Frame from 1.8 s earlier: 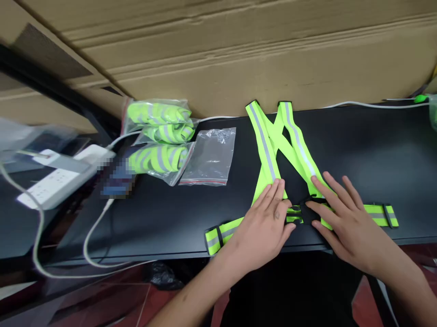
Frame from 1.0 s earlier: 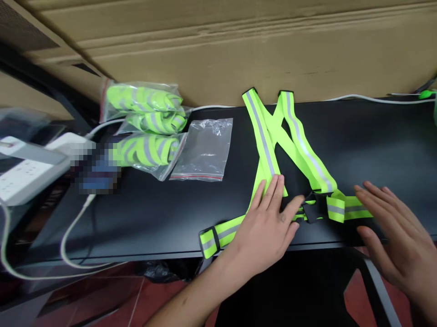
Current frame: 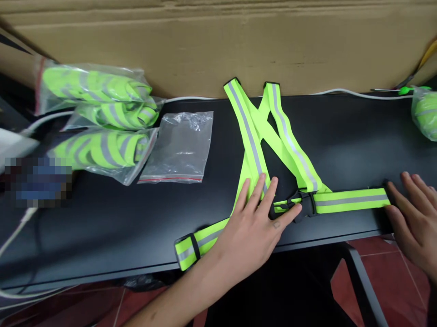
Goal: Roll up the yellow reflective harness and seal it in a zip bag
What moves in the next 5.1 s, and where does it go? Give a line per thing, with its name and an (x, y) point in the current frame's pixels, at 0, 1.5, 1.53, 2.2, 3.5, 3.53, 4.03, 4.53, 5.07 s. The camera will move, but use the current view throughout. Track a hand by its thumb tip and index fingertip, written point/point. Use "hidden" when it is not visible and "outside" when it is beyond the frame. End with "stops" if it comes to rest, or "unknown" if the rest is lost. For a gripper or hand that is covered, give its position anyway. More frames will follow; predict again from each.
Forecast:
left hand: (282, 226)/(301, 206) (291, 221)/(283, 202) (291, 221)/(283, 202) (293, 218)/(287, 205) (287, 236)/(277, 195) (287, 237)/(277, 195) (293, 237)/(286, 192) (303, 236)/(290, 190) (331, 251)/(322, 205)
right hand: (388, 209)/(393, 181) (311, 214)/(302, 205) (312, 214)/(302, 204) (307, 217)/(294, 208) (291, 223)/(286, 207) (292, 223)/(287, 205) (293, 216)/(293, 167) (381, 171)/(378, 155) (377, 188)/(379, 201)

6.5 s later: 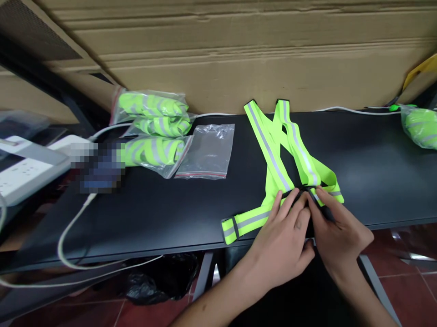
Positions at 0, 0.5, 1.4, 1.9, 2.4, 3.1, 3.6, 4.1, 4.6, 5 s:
yellow reflective harness: (290, 168) (288, 169) (289, 171) (290, 172) (296, 172) (307, 171) (296, 173) (292, 173) (306, 169) (302, 163)
left hand: (311, 238)/(314, 211) (296, 238)/(306, 230) (231, 237)/(229, 219) (220, 239)/(218, 217) (243, 214)/(234, 191) (296, 159)/(278, 145) (237, 208)/(241, 209) (248, 226)/(231, 210) (313, 188)/(301, 175) (346, 195)/(328, 174)
right hand: (315, 199)/(317, 188) (293, 217)/(291, 193) (287, 219)/(292, 195) (286, 218)/(295, 196) (283, 220)/(294, 194) (289, 222)/(295, 200) (290, 221)/(296, 202) (290, 221)/(295, 202) (289, 222)/(295, 202) (292, 221)/(296, 205)

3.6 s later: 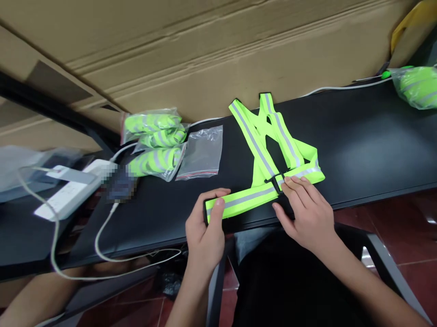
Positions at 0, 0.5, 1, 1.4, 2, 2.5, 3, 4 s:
yellow reflective harness: (275, 157) (272, 158) (280, 151) (279, 147) (278, 144) (272, 146) (271, 150) (270, 168)
left hand: (220, 197)/(226, 197) (232, 212)/(221, 201) (278, 165)/(270, 156) (325, 170)/(308, 154) (310, 177)/(315, 173) (287, 190)/(294, 186) (284, 213)/(279, 190) (264, 222)/(266, 212)
right hand: (277, 204)/(280, 186) (276, 204)/(280, 186) (275, 205)/(279, 186) (277, 204)/(281, 189) (300, 201)/(297, 191) (317, 190)/(306, 171) (309, 216)/(304, 181) (315, 210)/(299, 206)

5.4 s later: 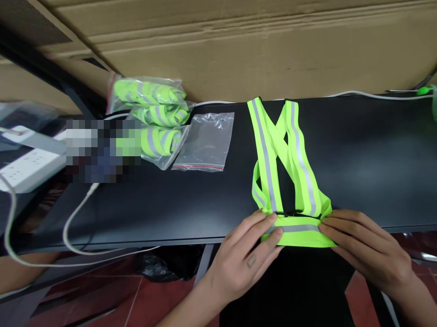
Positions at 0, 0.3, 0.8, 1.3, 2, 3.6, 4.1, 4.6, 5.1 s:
yellow reflective harness: (287, 180) (287, 181) (280, 178) (283, 171) stops
left hand: (273, 245)/(280, 233) (277, 242)/(282, 226) (270, 213)/(270, 201) (267, 222)/(276, 210) (279, 226)/(276, 212) (256, 165)/(258, 175) (283, 288)/(272, 296) unknown
right hand: (334, 240)/(321, 229) (327, 236)/(323, 226) (313, 213)/(312, 205) (328, 225)/(319, 218) (322, 224)/(311, 215) (321, 225)/(311, 216) (322, 224)/(310, 215) stops

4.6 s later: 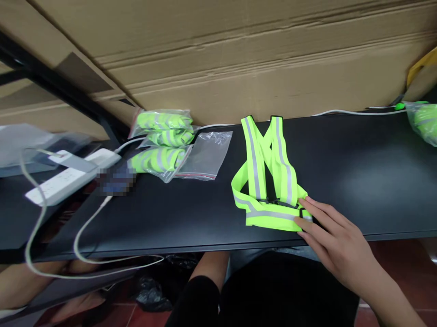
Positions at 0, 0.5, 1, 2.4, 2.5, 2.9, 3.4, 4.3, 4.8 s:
yellow reflective harness: (270, 179) (270, 179) (269, 178) (269, 194) (268, 199) (261, 185) (262, 191) (261, 186) (264, 179)
right hand: (306, 230)/(296, 221) (310, 230)/(296, 221) (311, 233)/(293, 223) (308, 245)/(292, 237) (317, 252)/(294, 245) (287, 227)/(291, 221) (280, 212)/(279, 195) (284, 214)/(284, 212) (274, 187)/(282, 187)

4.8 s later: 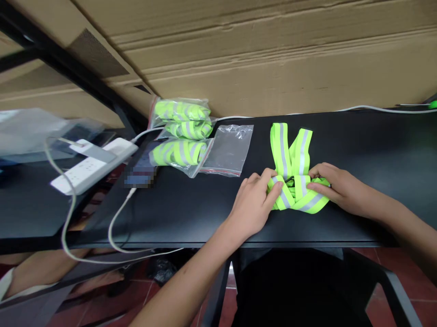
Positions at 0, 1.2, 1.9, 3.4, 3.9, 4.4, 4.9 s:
yellow reflective harness: (295, 177) (298, 200) (298, 194) (289, 180) (288, 181) (313, 224) (325, 242)
empty clear zip bag: (227, 151) (227, 151) (227, 151) (227, 151) (227, 151) (230, 148) (254, 189)
left hand: (281, 182)/(279, 182) (296, 246)/(296, 218) (288, 191)/(282, 197) (273, 173)/(272, 172) (276, 172)/(276, 169) (242, 187)/(236, 167) (268, 244)/(283, 210)
right hand: (307, 186)/(311, 186) (318, 239)/(305, 215) (304, 196)/(316, 197) (296, 174)/(294, 177) (276, 202)/(267, 170) (300, 248)/(289, 219) (328, 244)/(304, 233)

